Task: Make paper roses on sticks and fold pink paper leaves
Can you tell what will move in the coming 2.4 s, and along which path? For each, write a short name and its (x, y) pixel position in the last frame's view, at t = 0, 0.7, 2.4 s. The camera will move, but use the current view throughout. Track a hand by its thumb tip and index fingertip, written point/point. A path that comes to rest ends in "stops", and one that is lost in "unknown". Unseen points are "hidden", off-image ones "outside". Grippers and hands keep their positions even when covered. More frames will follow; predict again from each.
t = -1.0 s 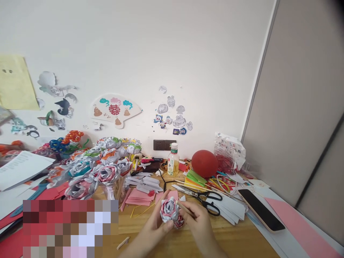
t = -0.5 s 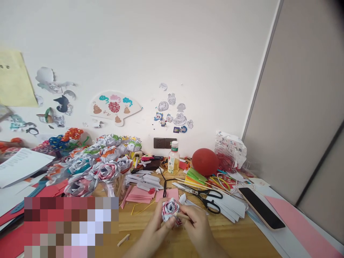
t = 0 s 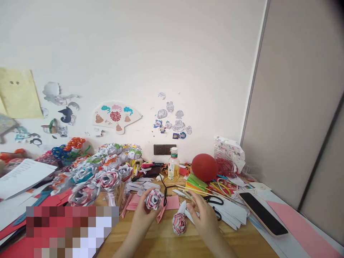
white and pink paper rose: (154, 200) (148, 195) (163, 237)
thin wooden stick: (189, 197) (186, 203) hidden
left hand: (161, 204)/(154, 189) (152, 199)/(145, 185) (157, 244)/(159, 226)
right hand: (190, 203)/(187, 191) (186, 207)/(182, 201) (194, 211)/(184, 205)

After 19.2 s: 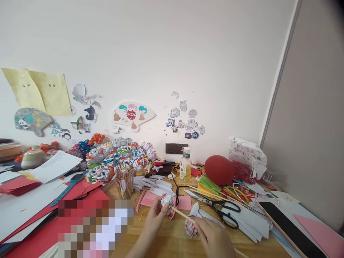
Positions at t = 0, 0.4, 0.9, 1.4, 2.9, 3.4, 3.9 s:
white and pink paper rose: (167, 204) (168, 203) (182, 213) hidden hidden hidden (207, 187)
thin wooden stick: (195, 223) (199, 223) (208, 231) (195, 220) hidden hidden (186, 197)
left hand: (168, 203)/(168, 201) (173, 206)/(171, 204) (184, 221)/(177, 204) unknown

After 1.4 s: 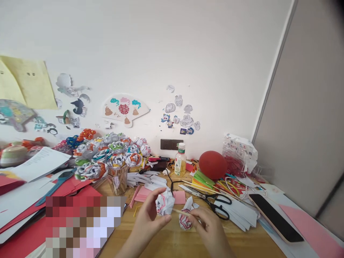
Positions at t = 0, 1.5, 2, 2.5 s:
thin wooden stick: (188, 215) hidden hidden (180, 194)

